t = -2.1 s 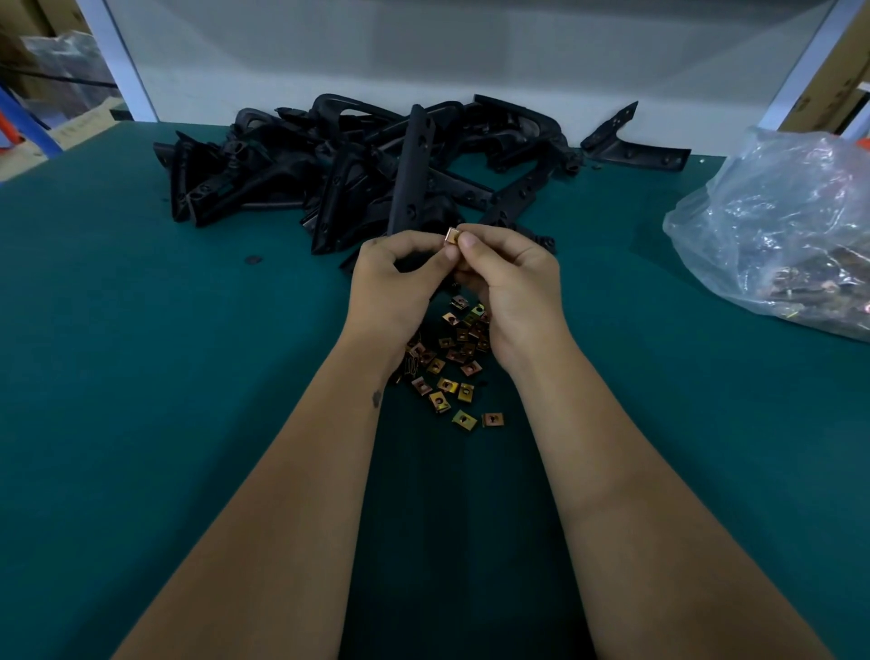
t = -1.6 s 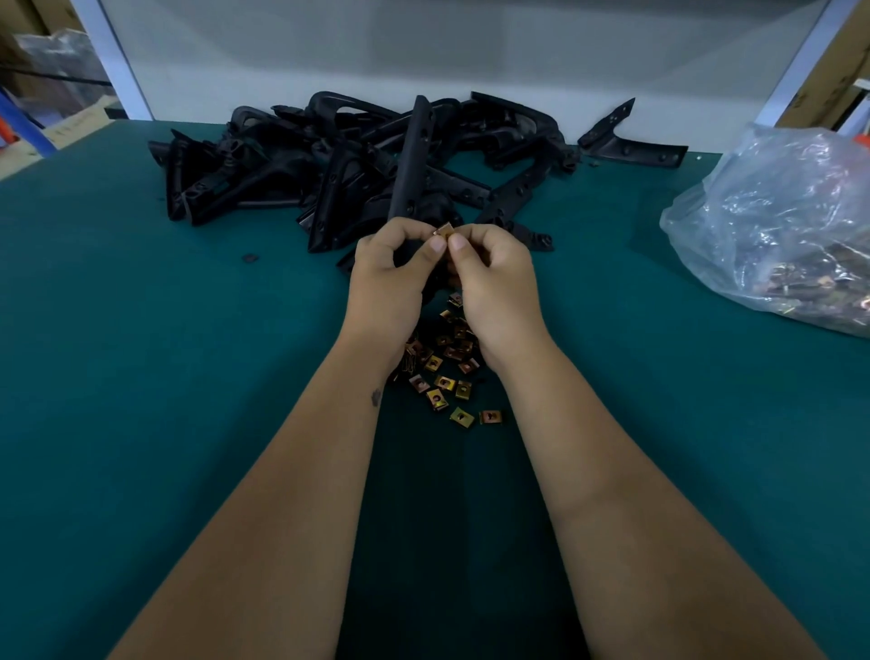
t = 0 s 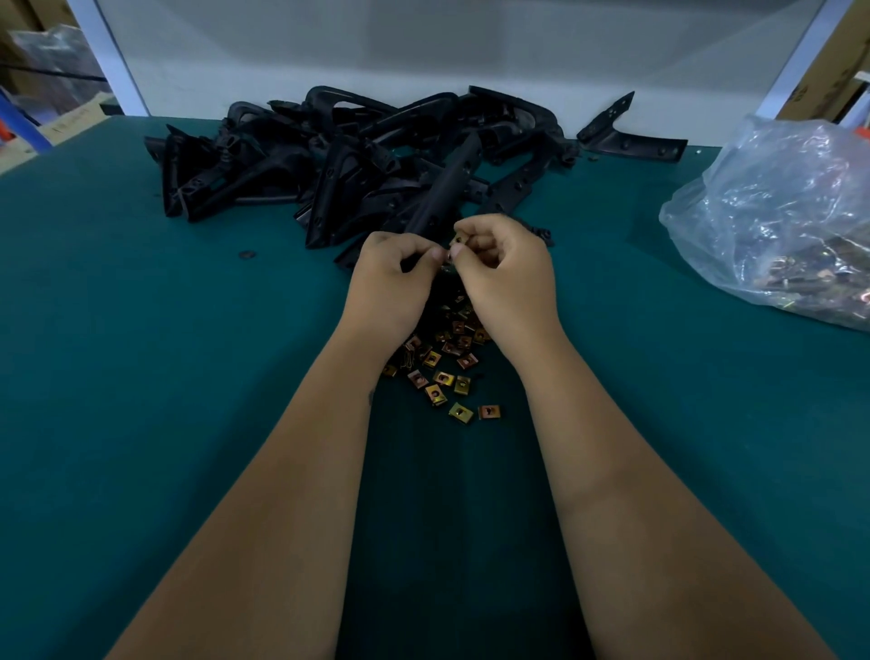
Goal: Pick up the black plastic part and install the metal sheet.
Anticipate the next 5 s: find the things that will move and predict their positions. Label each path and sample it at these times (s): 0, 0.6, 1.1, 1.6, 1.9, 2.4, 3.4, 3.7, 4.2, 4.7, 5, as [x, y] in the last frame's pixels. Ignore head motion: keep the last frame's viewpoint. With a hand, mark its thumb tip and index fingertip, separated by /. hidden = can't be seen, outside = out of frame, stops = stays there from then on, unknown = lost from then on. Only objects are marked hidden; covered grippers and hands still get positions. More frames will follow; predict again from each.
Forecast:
black L-shaped plastic part: [438, 204] [381, 195] [387, 188] [389, 187] [399, 189] [397, 194] [397, 183] [380, 191] [364, 208] stops
brass metal clip: [457, 242] [450, 229] [454, 228] [459, 231] [454, 225] [444, 215] hidden hidden [413, 196] stops
copper-colored metal clip: [425, 241] [386, 218] [410, 218] [421, 227] [431, 232] [410, 214] [437, 230] [446, 227] [436, 237] stops
left hand: [437, 247]/[451, 250] [373, 224]/[404, 229] [390, 217]/[414, 226] [408, 222]/[425, 234] [416, 226]/[432, 239] [396, 214]/[425, 227] [421, 226]/[439, 227] [400, 220]/[429, 218] [397, 226]/[418, 223] [406, 249]/[421, 212] [409, 248]/[420, 209]
right hand: [456, 246]/[451, 228] [451, 241]/[452, 235] [451, 237]/[453, 232] [449, 239]/[455, 238] [448, 235]/[457, 241] [450, 230]/[435, 213] [439, 238]/[433, 232] [455, 230]/[447, 231] [444, 254]/[441, 242] [433, 246]/[432, 234] [435, 249]/[429, 236]

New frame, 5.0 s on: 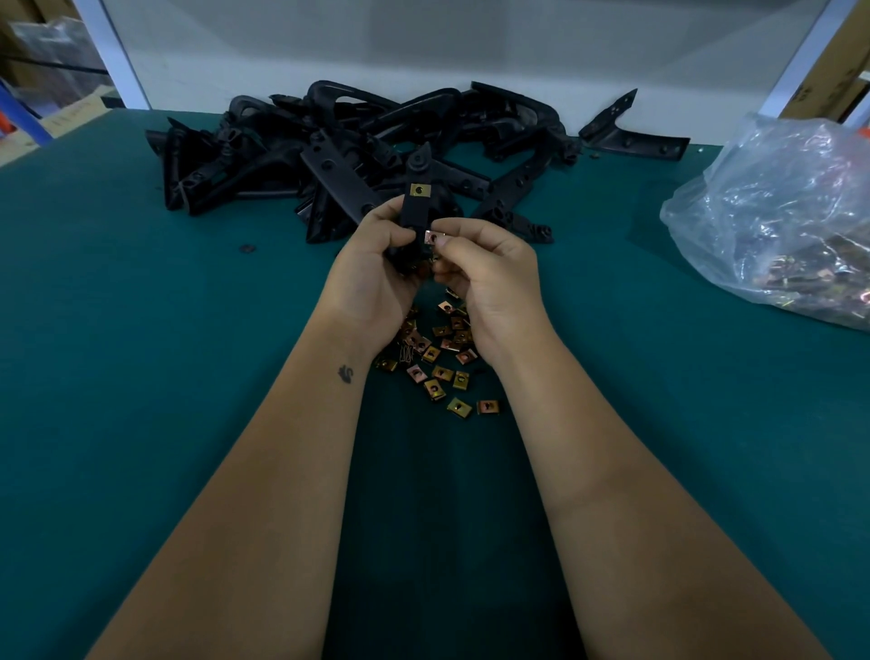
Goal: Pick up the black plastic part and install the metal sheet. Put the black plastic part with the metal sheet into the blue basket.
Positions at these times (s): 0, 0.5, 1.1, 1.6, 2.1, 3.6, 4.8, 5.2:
black L-shaped plastic part: [359, 201] [365, 196] [363, 200] [364, 203] [347, 222] [351, 219] outside outside
brass metal clip: [420, 189] [435, 179] [437, 183] [439, 187] [422, 185] [439, 189] outside hidden
copper-colored metal clip: [432, 237] [451, 227] [456, 231] [451, 233] [449, 223] [459, 232] outside hidden
left hand: [409, 244]/[421, 205] [437, 241]/[429, 193] [451, 255]/[432, 198] [449, 256]/[428, 202] [420, 229]/[417, 203] [435, 232]/[436, 206] [814, 301]/[796, 266] outside
right hand: [435, 245]/[430, 231] [453, 232]/[457, 220] [458, 234]/[461, 227] [454, 234]/[455, 229] [430, 241]/[445, 222] [440, 236]/[456, 231] outside unknown

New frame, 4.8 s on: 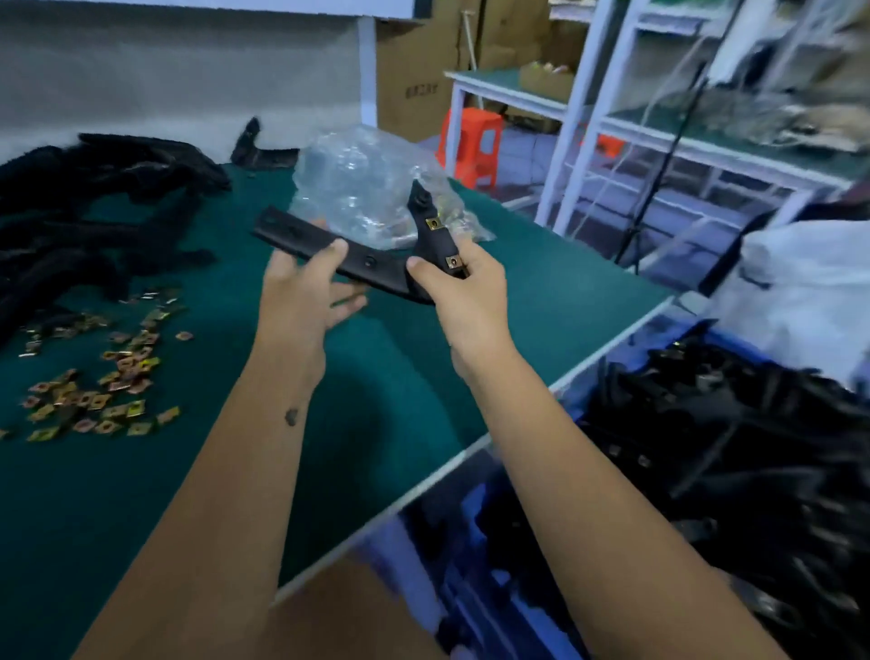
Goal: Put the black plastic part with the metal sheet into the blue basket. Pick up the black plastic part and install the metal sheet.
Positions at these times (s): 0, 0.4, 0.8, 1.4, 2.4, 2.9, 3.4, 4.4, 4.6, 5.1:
black L-shaped plastic part: [377, 267] [683, 374] [777, 544] outside hidden hidden hidden hidden hidden hidden
brass metal clip: [434, 223] [781, 356] outside outside hidden hidden hidden hidden hidden hidden
copper-colored metal clip: [454, 261] [795, 404] hidden hidden hidden hidden hidden hidden hidden hidden
black L-shaped plastic part: [163, 229] [163, 229] [163, 229] [163, 229] [163, 229] [163, 229] [162, 224] outside outside outside
left hand: [337, 245]/[326, 228] [639, 331]/[649, 324] [718, 536]/[722, 515] [696, 622]/[697, 621] [289, 314]/[311, 298] outside outside outside outside outside
right hand: [412, 266]/[423, 268] [731, 385]/[729, 389] [833, 547]/[833, 535] outside [305, 327]/[304, 310] [174, 287]/[177, 281] [156, 273]/[182, 226] [166, 291]/[139, 289] [142, 322]/[109, 332] [104, 352]/[107, 350]

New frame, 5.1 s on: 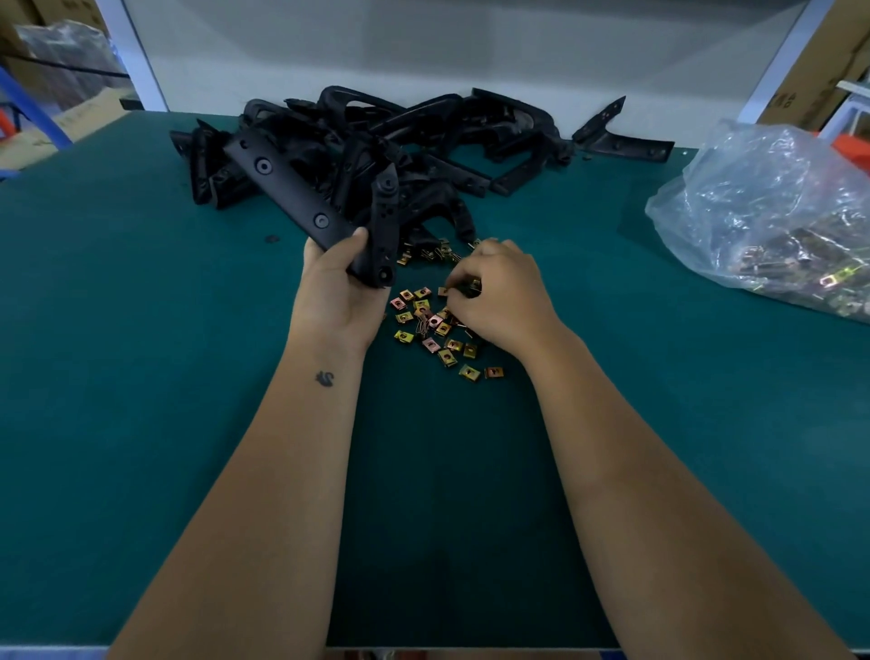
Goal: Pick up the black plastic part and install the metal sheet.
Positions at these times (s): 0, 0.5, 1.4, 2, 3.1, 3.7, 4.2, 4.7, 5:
black L-shaped plastic part: [321, 219] [321, 221] [344, 223] [368, 224] [375, 223] [377, 217] [389, 211] [402, 215] [395, 211]
brass metal clip: hidden [425, 293] [450, 248] [457, 224] [453, 230] [468, 232] [472, 241] [471, 249] [470, 240]
left hand: [372, 236]/[352, 220] [370, 235]/[349, 223] [394, 234]/[376, 229] [420, 237]/[403, 224] [426, 238]/[410, 222] [434, 246]/[418, 219] [440, 256]/[426, 220] [454, 264]/[433, 219] [457, 259]/[432, 214]
right hand: [445, 284]/[444, 282] [423, 285]/[419, 281] [452, 251]/[452, 235] [455, 240]/[464, 227] [447, 244]/[441, 222] [450, 241]/[455, 213] [451, 249]/[450, 212] [461, 257]/[457, 221] [453, 251]/[460, 218]

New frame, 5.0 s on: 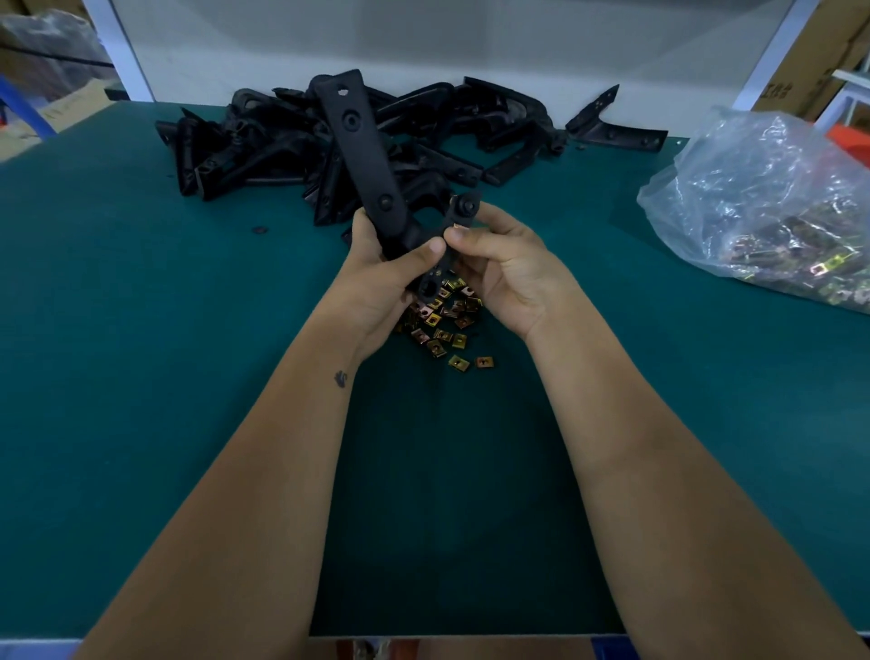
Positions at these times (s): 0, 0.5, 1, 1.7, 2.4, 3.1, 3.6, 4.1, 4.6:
black L-shaped plastic part: [385, 201] [381, 208] [362, 205] [285, 216] [306, 216] [332, 212] [350, 207] [345, 198] [367, 188]
brass metal clip: [458, 229] hidden hidden [326, 183] [358, 184] [393, 184] [411, 183] [410, 181] [435, 174]
copper-colored metal clip: hidden hidden hidden [406, 299] [434, 258] [425, 222] [432, 227] [423, 229] [440, 221]
left hand: [445, 248]/[420, 203] [440, 260]/[407, 200] [422, 249]/[391, 206] [333, 223]/[325, 228] [363, 226]/[360, 231] [404, 228]/[367, 208] [405, 244]/[391, 210] [406, 249]/[390, 199] [428, 239]/[410, 189]
right hand: [441, 240]/[448, 207] [426, 219]/[434, 251] [428, 214]/[425, 241] [407, 290]/[400, 285] [446, 251]/[425, 235] [426, 235]/[418, 210] [433, 234]/[436, 231] [426, 239]/[428, 241] [442, 226]/[446, 235]

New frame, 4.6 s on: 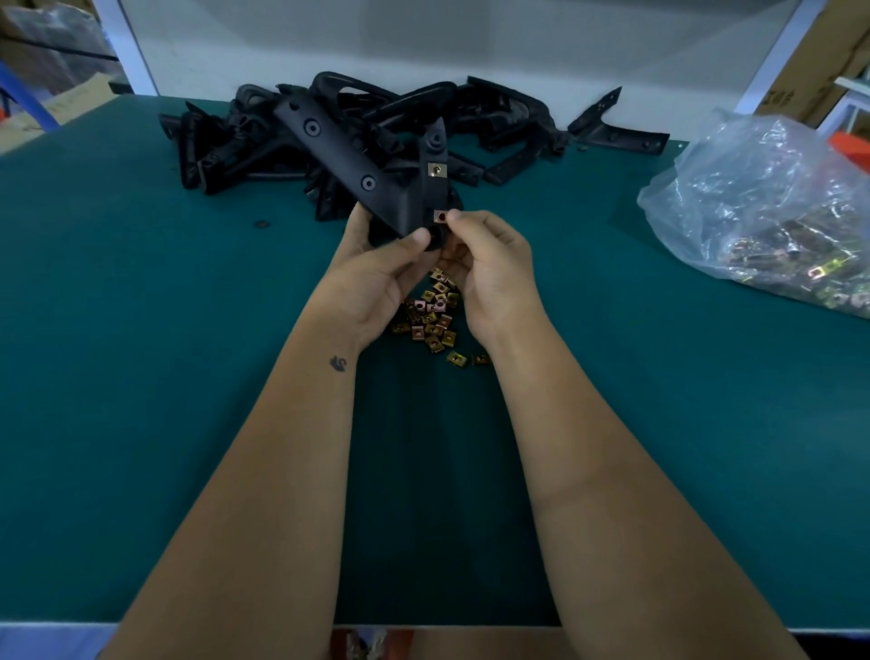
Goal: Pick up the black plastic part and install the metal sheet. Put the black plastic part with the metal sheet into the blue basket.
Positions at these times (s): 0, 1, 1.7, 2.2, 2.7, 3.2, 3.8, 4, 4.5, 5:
black L-shaped plastic part: [368, 182] [352, 191] [383, 202] [654, 250] outside hidden hidden hidden hidden hidden
brass metal clip: [436, 170] [426, 165] [442, 151] [738, 178] hidden hidden hidden hidden hidden hidden
copper-colored metal clip: [440, 216] [440, 213] [467, 196] [764, 239] hidden hidden hidden hidden hidden hidden
left hand: [429, 234]/[411, 185] [420, 228]/[414, 191] [394, 204]/[395, 204] [607, 223]/[596, 221] outside outside outside outside [599, 294]/[643, 296] [331, 245]/[351, 233]
right hand: [442, 222]/[446, 231] [417, 217]/[428, 236] [443, 215]/[453, 217] [668, 259]/[695, 259] outside unknown

